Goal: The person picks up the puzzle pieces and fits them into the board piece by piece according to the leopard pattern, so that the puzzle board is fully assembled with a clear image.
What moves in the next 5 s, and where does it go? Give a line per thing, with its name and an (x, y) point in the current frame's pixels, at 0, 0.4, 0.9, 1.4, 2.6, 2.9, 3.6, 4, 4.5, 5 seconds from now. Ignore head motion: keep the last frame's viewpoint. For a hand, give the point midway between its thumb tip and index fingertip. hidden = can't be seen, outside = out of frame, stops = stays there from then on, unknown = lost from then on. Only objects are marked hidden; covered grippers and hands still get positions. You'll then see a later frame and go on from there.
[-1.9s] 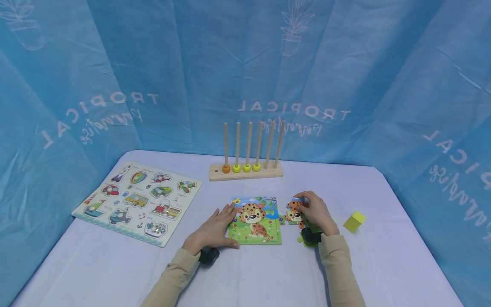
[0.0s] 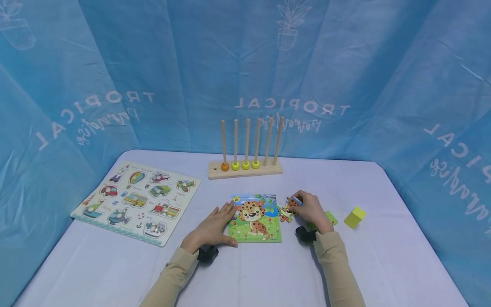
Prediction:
leopard forehead puzzle piece: (292, 203) (296, 196) (272, 195) (251, 201) stops
blue sky corner puzzle piece: hidden hidden (309, 205) (309, 205) (309, 205) (309, 205) (309, 205) (312, 204) (294, 197) (273, 202)
right hand: (284, 203) (285, 194) (267, 192) (246, 197) (253, 190) (280, 184) (307, 201) (305, 201) (294, 189) (265, 194)

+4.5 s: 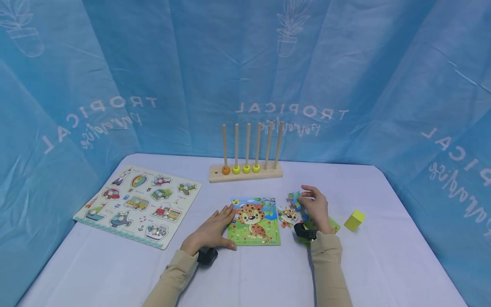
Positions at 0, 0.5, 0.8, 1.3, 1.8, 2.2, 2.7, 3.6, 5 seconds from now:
blue sky corner puzzle piece: (295, 200) (274, 205) (272, 205) stops
leopard face puzzle piece: (289, 215) (289, 215) (289, 215) (289, 215) (289, 215) (289, 215) (289, 215) (292, 213) (254, 216)
right hand: (294, 192) (265, 197) (264, 199) (262, 200) (250, 204) (251, 203) (280, 197) (289, 214) (249, 208)

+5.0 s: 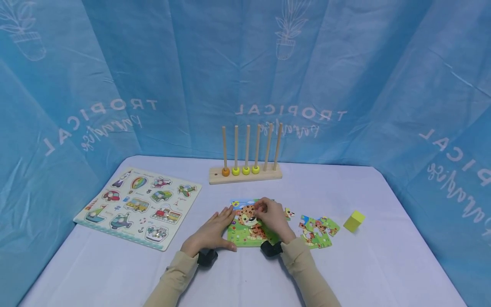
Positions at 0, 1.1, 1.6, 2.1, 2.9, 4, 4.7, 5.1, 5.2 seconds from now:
leopard cheek and grass puzzle piece: (288, 214) (288, 214) (288, 214) (290, 210) (280, 202) (241, 216) (239, 218) stops
right hand: (248, 210) (259, 202) (281, 203) (280, 208) (278, 193) (239, 213) (238, 214) (244, 209) (251, 205)

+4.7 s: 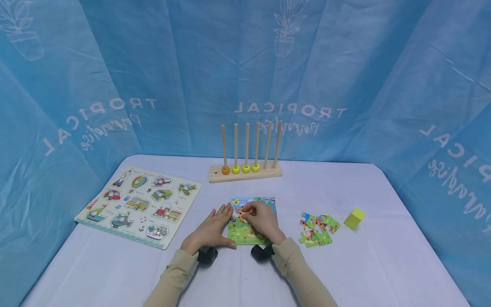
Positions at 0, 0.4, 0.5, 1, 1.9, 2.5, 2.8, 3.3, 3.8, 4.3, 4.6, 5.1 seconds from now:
pond and grass puzzle piece: (308, 220) (308, 220) (308, 220) (308, 220) (296, 209) (271, 213) (268, 215) stops
right hand: (238, 212) (244, 208) (251, 203) (295, 199) (286, 204) (262, 206) (258, 210) (256, 214) (258, 212) (296, 206) (308, 215) (305, 208)

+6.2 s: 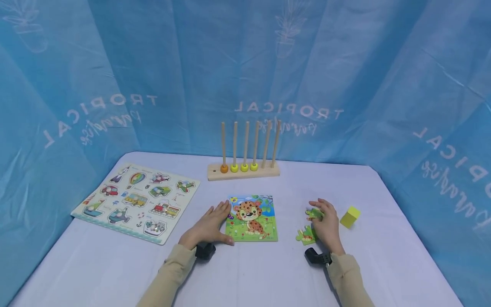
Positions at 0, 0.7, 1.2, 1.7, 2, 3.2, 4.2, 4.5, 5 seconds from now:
green leopard tail puzzle piece: (315, 214) (316, 209) (299, 210) (266, 224) (266, 229) stops
sun and leopard ear puzzle piece: (316, 213) (316, 213) (316, 213) (316, 213) (316, 213) (311, 209) (311, 208) (308, 205) (318, 201)
right hand: (308, 210) (307, 205) (296, 204) (261, 218) (258, 222) (307, 206) (306, 204) (305, 205) (312, 204)

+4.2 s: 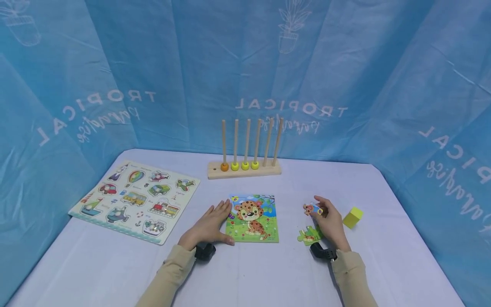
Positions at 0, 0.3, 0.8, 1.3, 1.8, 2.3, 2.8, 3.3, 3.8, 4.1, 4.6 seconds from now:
sun and leopard ear puzzle piece: (313, 209) (310, 206) (320, 202) (307, 199) (260, 195) (239, 201) stops
right hand: (307, 204) (306, 205) (314, 204) (306, 197) (256, 191) (235, 197) (234, 197) (235, 198) (234, 199) (237, 197) (269, 195)

